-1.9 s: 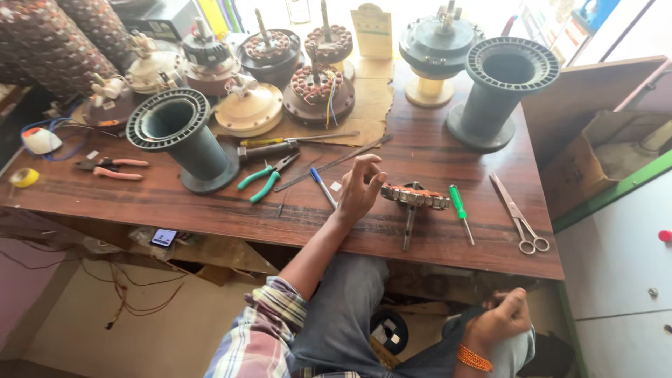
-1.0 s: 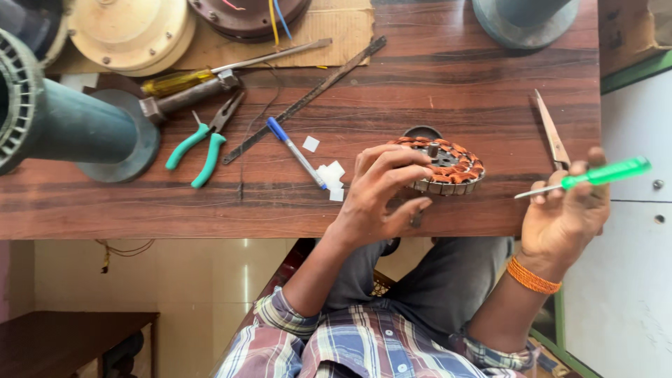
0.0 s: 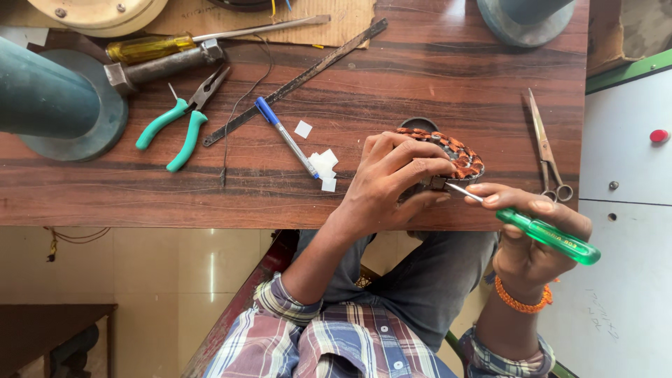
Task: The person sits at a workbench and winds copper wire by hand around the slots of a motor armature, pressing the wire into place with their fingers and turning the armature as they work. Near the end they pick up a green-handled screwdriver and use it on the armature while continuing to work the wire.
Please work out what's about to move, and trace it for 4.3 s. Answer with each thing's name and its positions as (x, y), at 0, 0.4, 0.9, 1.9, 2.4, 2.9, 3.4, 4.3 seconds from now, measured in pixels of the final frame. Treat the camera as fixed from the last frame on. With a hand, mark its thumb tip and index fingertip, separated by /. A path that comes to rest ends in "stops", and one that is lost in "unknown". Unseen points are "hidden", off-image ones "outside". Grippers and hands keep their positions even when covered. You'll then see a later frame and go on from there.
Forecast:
green-handled screwdriver: (525, 223) (546, 222) (528, 225) (517, 214) (531, 237) (516, 228) (493, 242) hidden
left hand: (441, 196)/(448, 165) (446, 197)/(452, 164) (443, 199)/(452, 165) (447, 194)/(457, 165) (445, 190)/(459, 164) (449, 191)/(460, 163) (449, 185)/(459, 161) (302, 227)/(305, 220)
right hand: (515, 224)/(546, 197) (530, 222)/(578, 187) (513, 218)/(539, 186) (470, 197)/(487, 177) (492, 219)/(521, 205) (474, 205)/(498, 195) (451, 207)/(471, 194) (460, 177)/(473, 172)

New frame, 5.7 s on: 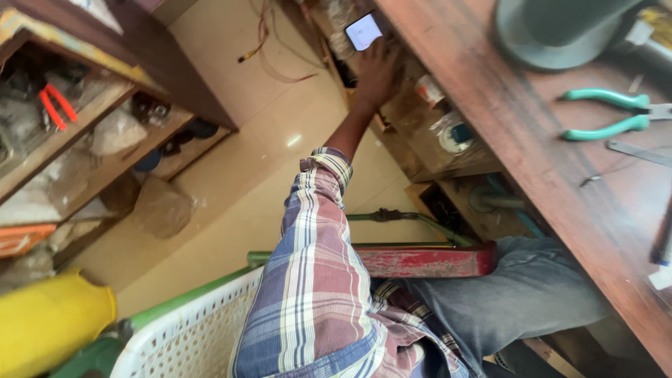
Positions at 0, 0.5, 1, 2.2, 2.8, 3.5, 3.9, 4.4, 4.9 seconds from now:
left hand: (417, 70)/(417, 12) (375, 151)/(385, 138) (381, 120)/(386, 112) unknown

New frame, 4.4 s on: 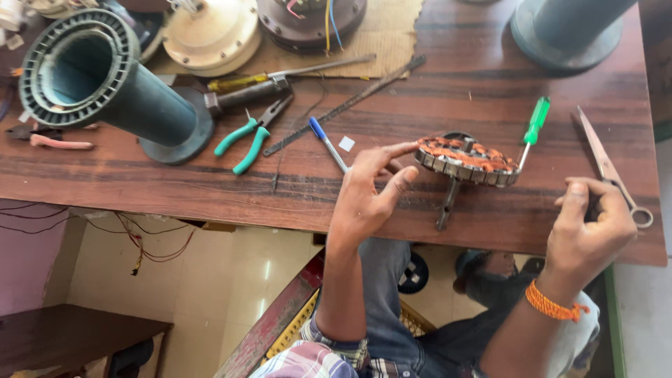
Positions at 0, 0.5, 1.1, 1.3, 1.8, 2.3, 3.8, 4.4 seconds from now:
copper-wound motor armature: (467, 163) (467, 163) (479, 165) (477, 163) (472, 160) (475, 162) (480, 164) (482, 166)
thin copper wire: hidden hidden hidden (490, 204) (487, 140) (499, 124) hidden hidden
left hand: (415, 174)/(413, 143) (427, 194)/(424, 143) (474, 209)/(470, 199) (479, 196)/(461, 192) (468, 183)/(456, 184) (464, 182)/(453, 183) (481, 186)/(484, 155) (482, 188)/(489, 159)
right hand: (579, 194)/(569, 190) (485, 203)/(487, 201) (489, 234)/(483, 229) (501, 218)/(502, 215) (499, 123)/(503, 119) (518, 89)/(534, 94) (548, 219)/(538, 221) (515, 217)/(510, 216)

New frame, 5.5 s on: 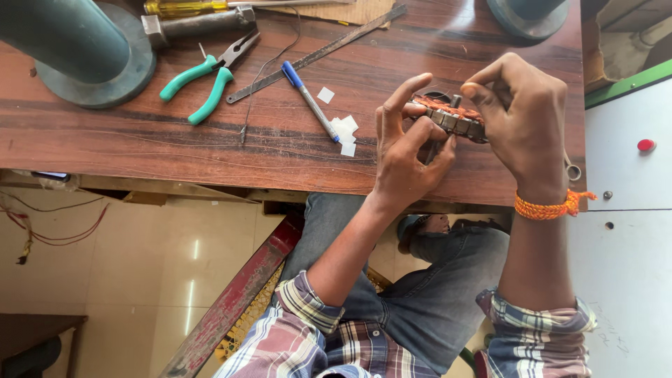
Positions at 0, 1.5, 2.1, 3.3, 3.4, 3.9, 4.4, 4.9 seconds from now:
thin copper wire: (458, 111) (472, 163) (464, 117) (475, 155) (475, 153) (475, 145) (474, 136) hidden
left hand: (448, 140)/(438, 140) (458, 149)/(452, 149) (447, 142)/(439, 139) (456, 147)/(448, 144) (453, 148)/(445, 144) (451, 147)/(442, 145) (444, 138)/(436, 137) (459, 153)/(475, 144)
right hand: (470, 83)/(481, 86) (481, 173)/(488, 174) (482, 101)/(485, 97) (486, 156)/(497, 161) (487, 140)/(498, 142) (468, 96)/(476, 101) (499, 125)/(510, 132) (465, 161)/(475, 165)

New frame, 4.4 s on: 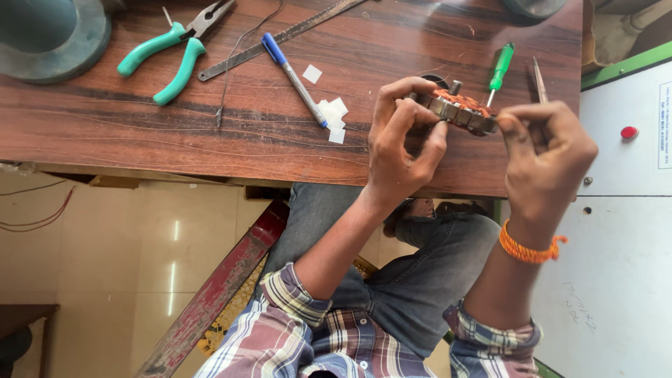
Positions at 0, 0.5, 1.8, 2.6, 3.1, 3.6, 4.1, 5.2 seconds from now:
thin copper wire: (471, 122) hidden hidden hidden hidden hidden (472, 105) hidden
left hand: (439, 123)/(431, 122) (454, 139)/(472, 131) (448, 131)/(440, 128) (465, 147)/(465, 144) (447, 136)/(441, 136) (450, 134)/(445, 136) (454, 132)/(450, 128) (444, 158)/(467, 149)
right hand: (498, 110)/(509, 118) (459, 147)/(469, 152) (494, 111)/(506, 118) (469, 163)/(481, 166) (469, 102)/(477, 107) (471, 86)/(478, 86) (486, 83)/(498, 91) (465, 151)/(472, 158)

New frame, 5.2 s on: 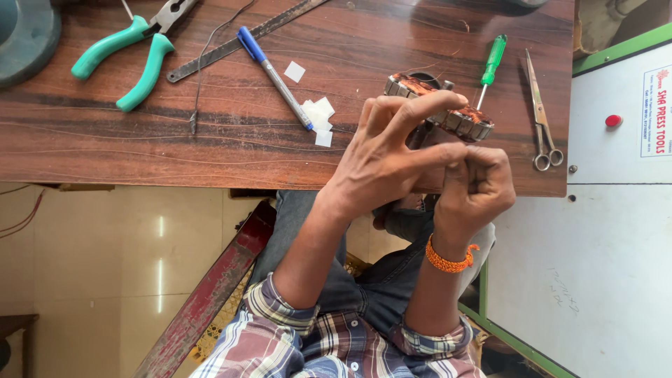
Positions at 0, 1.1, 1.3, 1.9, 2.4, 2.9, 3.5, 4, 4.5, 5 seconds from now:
left hand: (434, 159)/(459, 151) (444, 137)/(430, 137) (442, 134)/(426, 138) (442, 139)/(424, 134) (441, 158)/(451, 146) (437, 140)/(427, 138) (440, 139)/(428, 136) (430, 148)/(426, 140) (440, 166)/(453, 154) (419, 146)/(410, 144)
right hand: (456, 149)/(463, 156) (461, 92)/(466, 89) (464, 81)/(469, 84) (474, 133)/(488, 143) (447, 166)/(458, 169) (461, 124)/(473, 126) (483, 119)/(490, 125) (446, 157)/(458, 163) (436, 181)/(441, 185) (440, 162)/(449, 162)

